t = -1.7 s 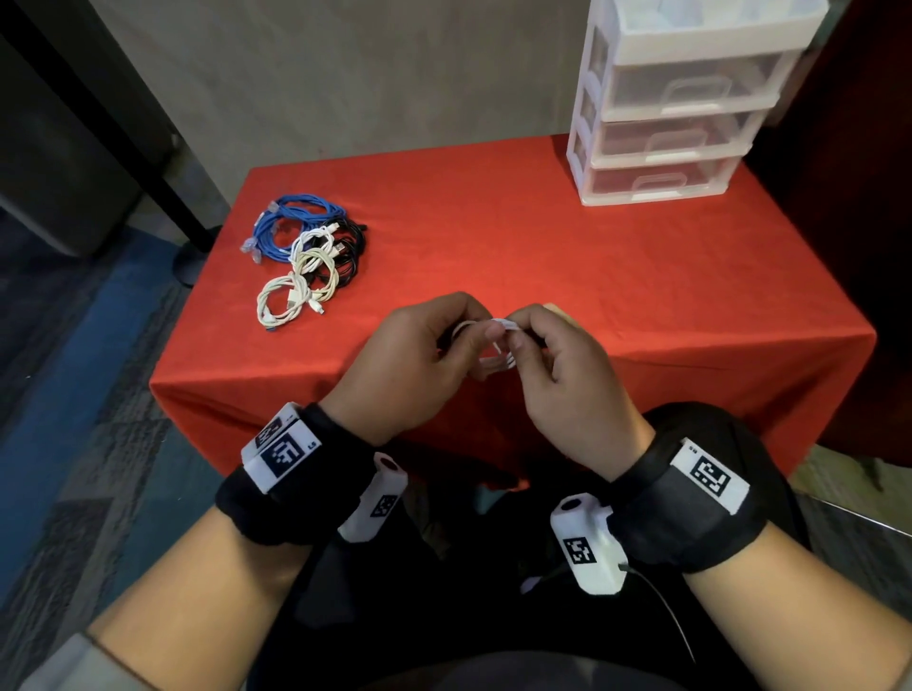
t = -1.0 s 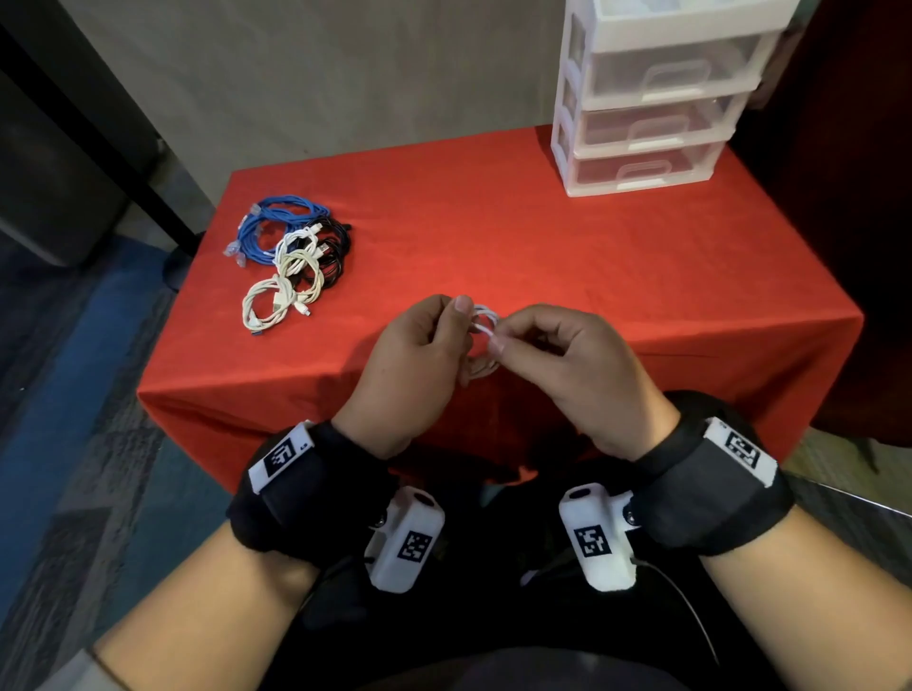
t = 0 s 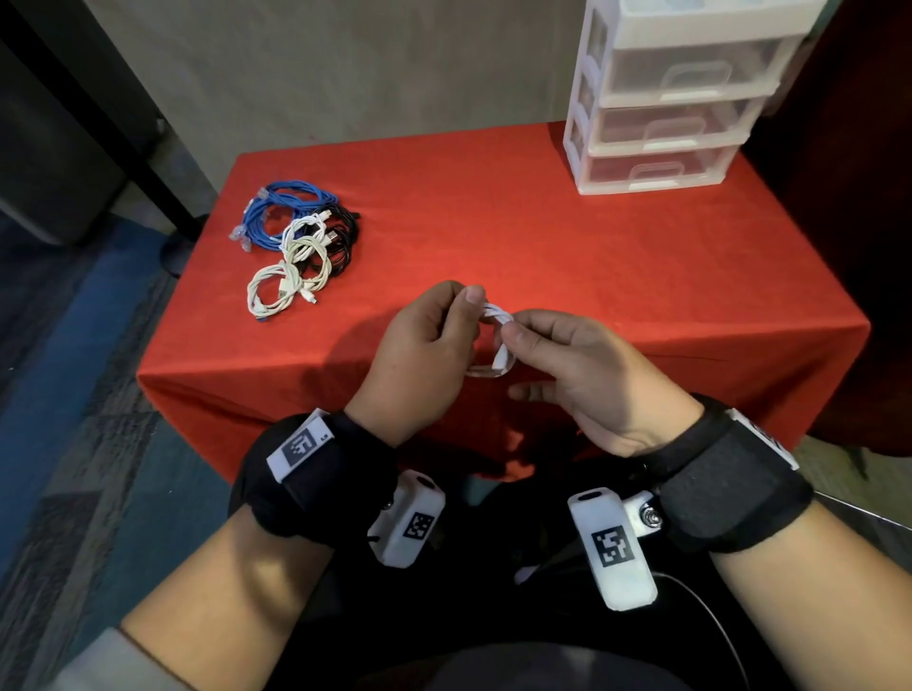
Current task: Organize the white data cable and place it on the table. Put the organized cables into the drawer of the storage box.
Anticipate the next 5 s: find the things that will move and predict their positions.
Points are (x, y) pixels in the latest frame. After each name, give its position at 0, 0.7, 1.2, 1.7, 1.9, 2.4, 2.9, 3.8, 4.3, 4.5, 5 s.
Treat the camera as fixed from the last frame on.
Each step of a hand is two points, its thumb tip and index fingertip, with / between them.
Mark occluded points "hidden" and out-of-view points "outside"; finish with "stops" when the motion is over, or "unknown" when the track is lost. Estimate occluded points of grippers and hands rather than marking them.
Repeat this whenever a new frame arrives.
white data cable: (492, 341) (493, 353) (480, 355) (474, 343) (452, 336) (292, 278) hidden hidden hidden hidden (309, 291)
clear plastic drawer: (657, 170) (657, 170) (657, 170) (657, 170) (657, 170) (657, 170) (657, 170) (668, 172) (672, 200) stops
left hand: (476, 288)/(477, 327) (485, 299)/(485, 329) (474, 309)/(471, 329) (448, 340)/(463, 323) (423, 330)/(438, 321) (276, 272)/(276, 274) (453, 120)/(442, 107) (649, 84)/(654, 16) (634, 64)/outside (421, 215)/(420, 222) unknown
right hand: (503, 330)/(492, 346) (504, 354)/(492, 349) (505, 359)/(489, 357) (499, 346)/(480, 342) (474, 331)/(461, 318) (489, 334)/(482, 333) (613, 239)/(603, 246) (656, 185)/(654, 181) (684, 246)/(683, 237) (653, 247)/(655, 242) unknown

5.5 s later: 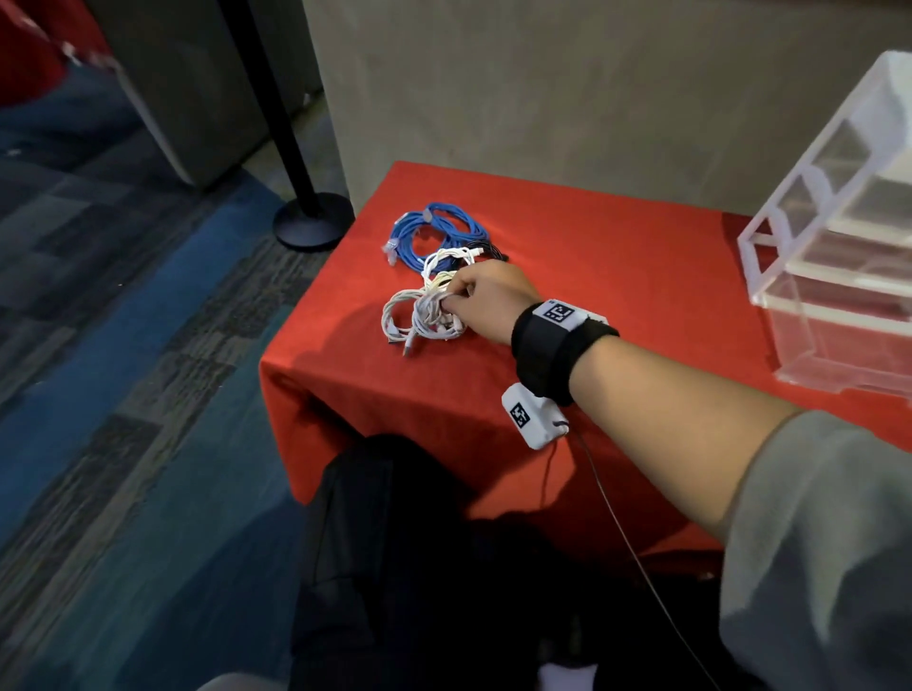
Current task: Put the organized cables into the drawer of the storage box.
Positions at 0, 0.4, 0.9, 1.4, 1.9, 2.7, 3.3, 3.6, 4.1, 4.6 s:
white coiled cable: (403, 316) (403, 316) (403, 316) (403, 316) hidden hidden hidden (833, 345) stops

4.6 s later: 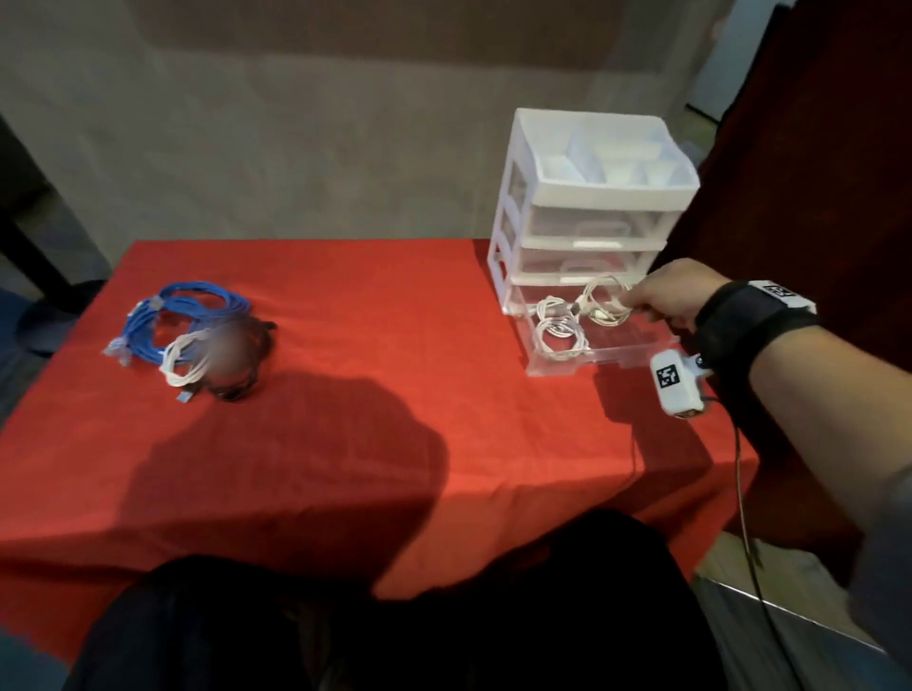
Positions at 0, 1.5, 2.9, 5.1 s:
small white coiled cable: (185, 358) hidden (597, 324) hidden
clear plastic drawer: (596, 335) (596, 335) hidden (570, 299)

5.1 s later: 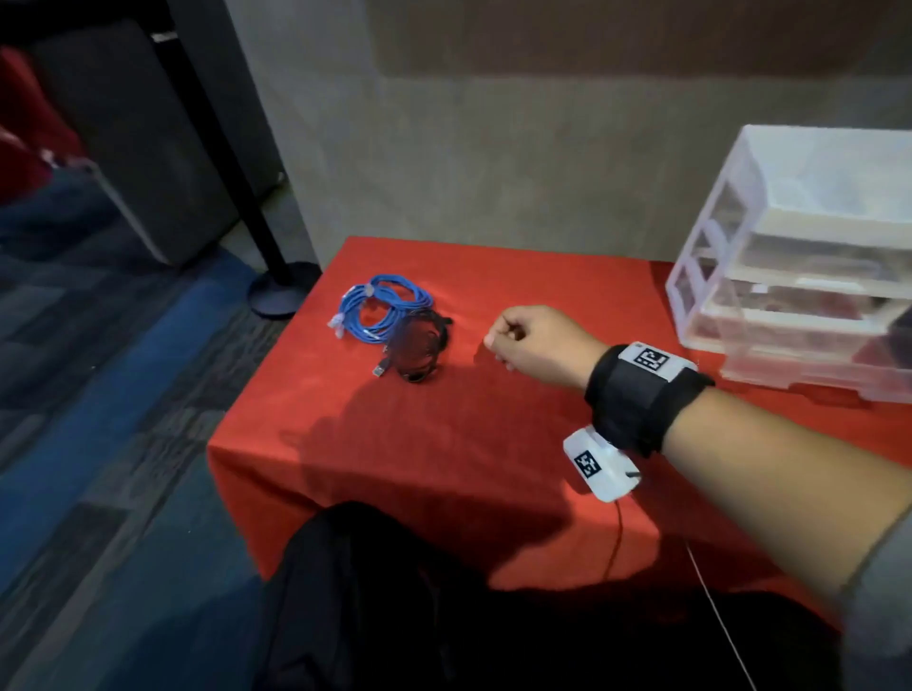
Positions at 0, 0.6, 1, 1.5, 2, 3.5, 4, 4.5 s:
black USB cable: (415, 350) (535, 346) (633, 342) (784, 336) (784, 336) (784, 336) (784, 336) hidden
black coiled cable: (428, 332) (428, 332) (428, 332) (428, 332) hidden (865, 340) (865, 340) hidden
clear plastic drawer: (819, 346) (819, 346) (819, 346) (819, 346) (819, 346) (819, 346) (825, 342) (808, 309)

